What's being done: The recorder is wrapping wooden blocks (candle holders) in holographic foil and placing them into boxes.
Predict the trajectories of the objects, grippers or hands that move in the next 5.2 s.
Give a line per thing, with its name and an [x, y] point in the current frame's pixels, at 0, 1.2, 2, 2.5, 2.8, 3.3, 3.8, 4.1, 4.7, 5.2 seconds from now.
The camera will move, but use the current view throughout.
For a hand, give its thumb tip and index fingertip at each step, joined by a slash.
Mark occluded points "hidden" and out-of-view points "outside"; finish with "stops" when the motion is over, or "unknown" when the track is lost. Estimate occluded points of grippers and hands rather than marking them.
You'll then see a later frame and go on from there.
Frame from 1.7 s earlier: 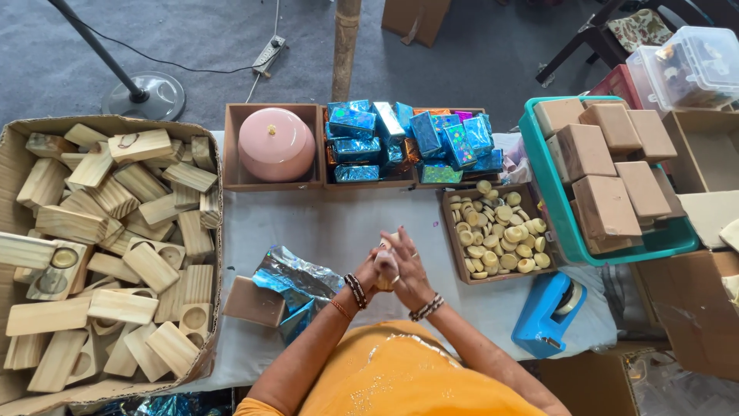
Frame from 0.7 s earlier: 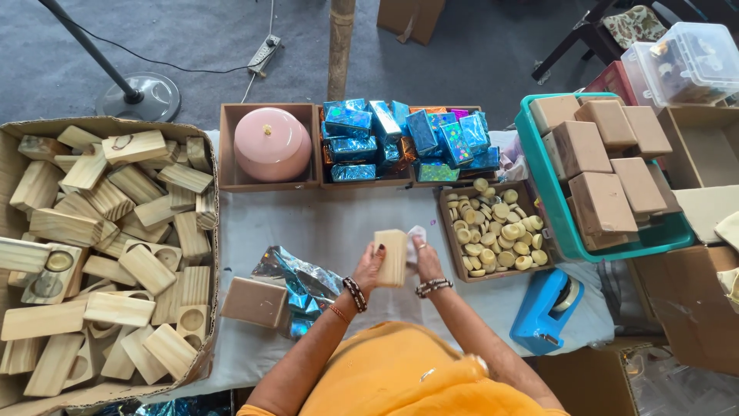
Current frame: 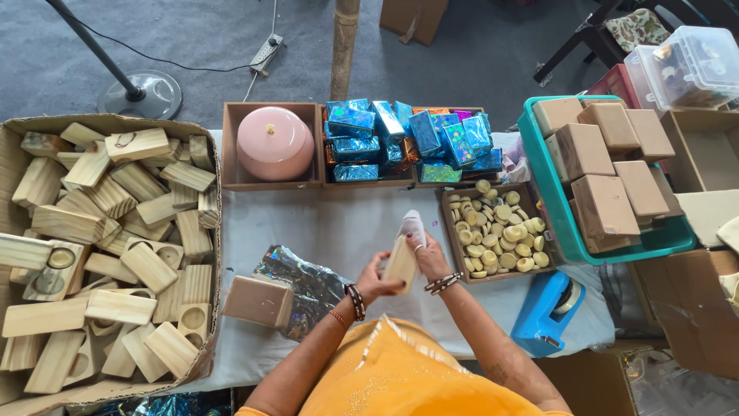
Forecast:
wooden block holder with swivel lid: [400, 265] [380, 248] [379, 258] [396, 265] [385, 258] [370, 245] [389, 278] [381, 262] [393, 268] [383, 253]
small white wiping cloth: [412, 228] [370, 268] [410, 246] [402, 232] [403, 246] [389, 241] [386, 231] [410, 235] [409, 216] [383, 246]
left hand: [400, 278]/[386, 251] [369, 237]/[375, 227] [377, 248]/[372, 228] [388, 245]/[389, 234] [382, 241]/[379, 233] [375, 242]/[358, 238] [381, 244]/[390, 246] [377, 240]/[391, 242] [395, 255]/[403, 254] [380, 241]/[382, 234]
right hand: [411, 233]/[404, 231] [381, 271]/[376, 256] [414, 237]/[403, 238] [409, 228]/[396, 221] [415, 241]/[400, 241] [385, 261]/[393, 252] [387, 238]/[390, 218] [410, 239]/[404, 233] [409, 222]/[414, 207] [393, 250]/[391, 230]

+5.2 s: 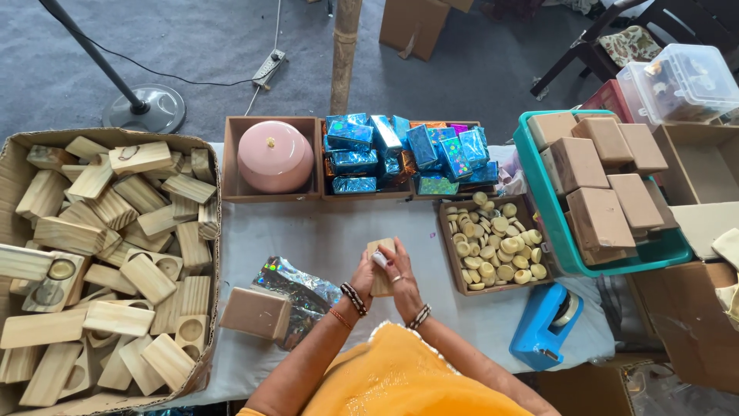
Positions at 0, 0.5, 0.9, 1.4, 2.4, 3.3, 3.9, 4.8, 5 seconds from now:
wooden block holder with swivel lid: [381, 266] [390, 283] [390, 282] [387, 268] [392, 285] [385, 274] [401, 287] [401, 287] [389, 282]
small white wiping cloth: [380, 259] [408, 251] [397, 262] [402, 265] [404, 252] [402, 265] [404, 246] [407, 250] [408, 260]
left hand: [378, 254]/[379, 246] [386, 261]/[395, 261] [383, 259]/[386, 261] [386, 259]/[380, 250] [395, 270]/[400, 263] [384, 263]/[385, 259] [405, 272]/[398, 262] [410, 300]/[402, 271] [394, 268]/[385, 254]
right hand: [390, 262]/[388, 242] [418, 241]/[403, 244] [396, 255]/[389, 243] [402, 259]/[397, 251] [405, 240]/[396, 249] [412, 255]/[398, 256] [418, 234]/[404, 235] [405, 243]/[401, 245] [413, 254]/[408, 242]

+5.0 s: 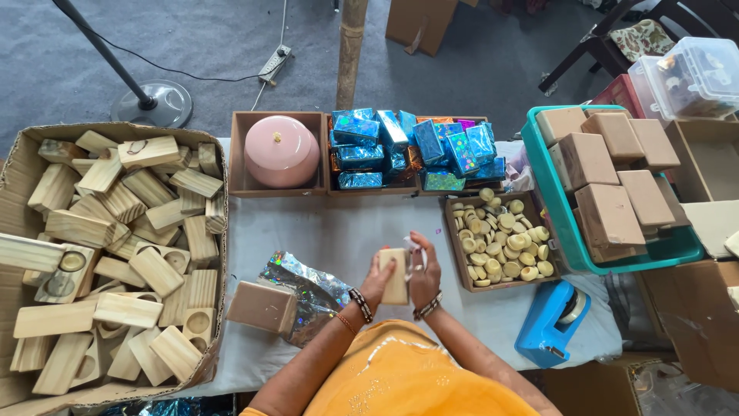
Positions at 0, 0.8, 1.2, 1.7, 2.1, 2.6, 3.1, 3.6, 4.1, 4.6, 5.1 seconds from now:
wooden block holder with swivel lid: [394, 276] [383, 258] [396, 281] [391, 268] [399, 281] [393, 288] [392, 256] [387, 263] [404, 273] [397, 260] [382, 250]
small white wiping cloth: [413, 254] [378, 278] [415, 237] [412, 254] [418, 247] [398, 261] [383, 281] [405, 278] [422, 240] [417, 260] [400, 256]
left hand: [399, 262]/[390, 249] [379, 248]/[385, 245] [393, 259]/[399, 257] [390, 263]/[369, 244] [404, 290]/[398, 256] [394, 260]/[398, 252] [374, 247]/[392, 248] [380, 247]/[371, 243] [404, 278]/[393, 254] [384, 253]/[401, 256] [379, 250]/[359, 229]
right hand: [418, 248]/[414, 236] [375, 284]/[371, 264] [422, 239]/[413, 232] [408, 247]/[408, 246] [424, 239]/[418, 242] [398, 256]/[387, 257] [382, 278]/[371, 267] [419, 252]/[398, 256] [420, 232]/[418, 232] [380, 278]/[377, 276] [411, 246]/[399, 245]

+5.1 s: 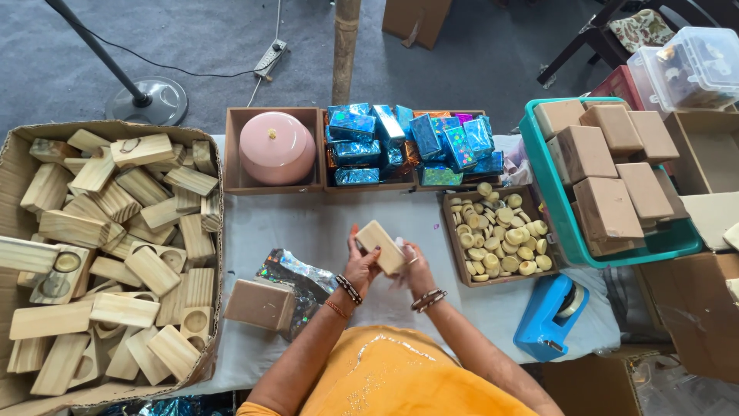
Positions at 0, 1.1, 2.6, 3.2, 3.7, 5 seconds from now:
wooden block holder with swivel lid: [381, 248] [385, 271] [392, 269] [398, 274] [397, 265] [392, 280]
small white wiping cloth: [400, 254] [405, 251] [415, 237] [407, 241] [427, 240] [410, 250]
left hand: [378, 248]/[358, 228] [377, 254]/[395, 253] [386, 244]/[399, 248] [391, 250]/[400, 253] [393, 268]/[379, 248] [382, 256]/[391, 264]
right hand: [410, 244]/[398, 243] [396, 254]/[398, 244] [414, 235]/[403, 235] [416, 236]/[398, 244] [414, 234]/[413, 236] [407, 247]/[403, 239]

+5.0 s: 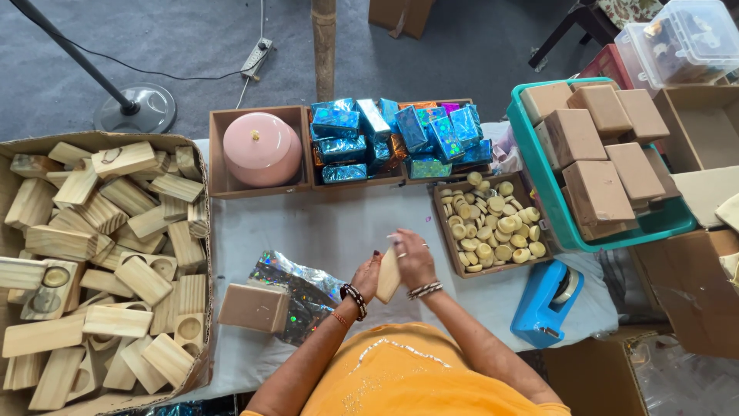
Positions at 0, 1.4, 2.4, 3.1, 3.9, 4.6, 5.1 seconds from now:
wooden block holder with swivel lid: [388, 275] [369, 247] [378, 268] [373, 267] [376, 264] [377, 256] [372, 255]
small white wiping cloth: [397, 245] [431, 273] stops
small round wooden cup: hidden hidden hidden hidden [379, 255] [396, 266] [407, 273]
left hand: [376, 252]/[387, 259] [351, 242]/[354, 236] [363, 251]/[382, 253] [356, 251]/[378, 252] [362, 247]/[385, 247] [374, 242]/[374, 232] [366, 241]/[373, 236]
right hand: [399, 242]/[395, 234] [384, 263]/[390, 246] [379, 282]/[391, 242] [480, 246]/[480, 236] [418, 251]/[414, 239] [415, 250]/[403, 250] [407, 263]/[402, 257]

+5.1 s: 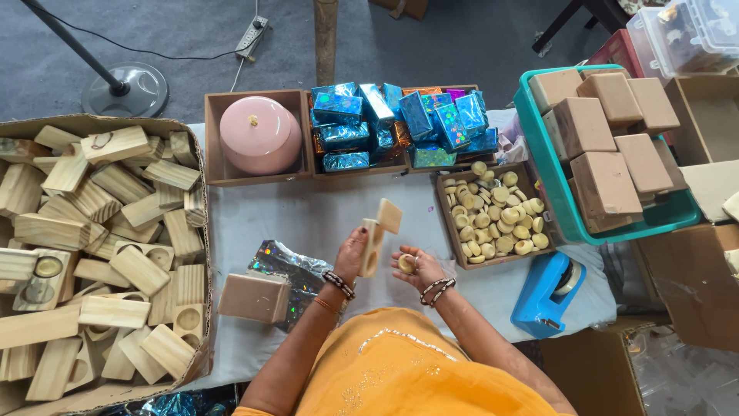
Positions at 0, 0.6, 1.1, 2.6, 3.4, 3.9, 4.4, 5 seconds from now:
wooden block holder with swivel lid: [372, 245] [379, 261] [377, 256] [374, 247] [370, 245] [379, 247] [383, 254] [375, 259]
small round wooden cup: [406, 263] [384, 248] [380, 245] [376, 236] hidden hidden hidden hidden
left hand: [367, 232]/[374, 226] [366, 241]/[385, 243] [364, 237]/[383, 239] [357, 230]/[378, 231] [354, 228]/[371, 229] [385, 259]/[375, 239] [380, 267]/[386, 238] [360, 281]/[348, 240]
right hand: [407, 254]/[401, 248] [388, 254]/[390, 243] [409, 237]/[410, 231] [374, 259]/[377, 255] [382, 254]/[386, 249] [393, 265]/[395, 257] [421, 277]/[423, 259] [420, 278]/[422, 259]

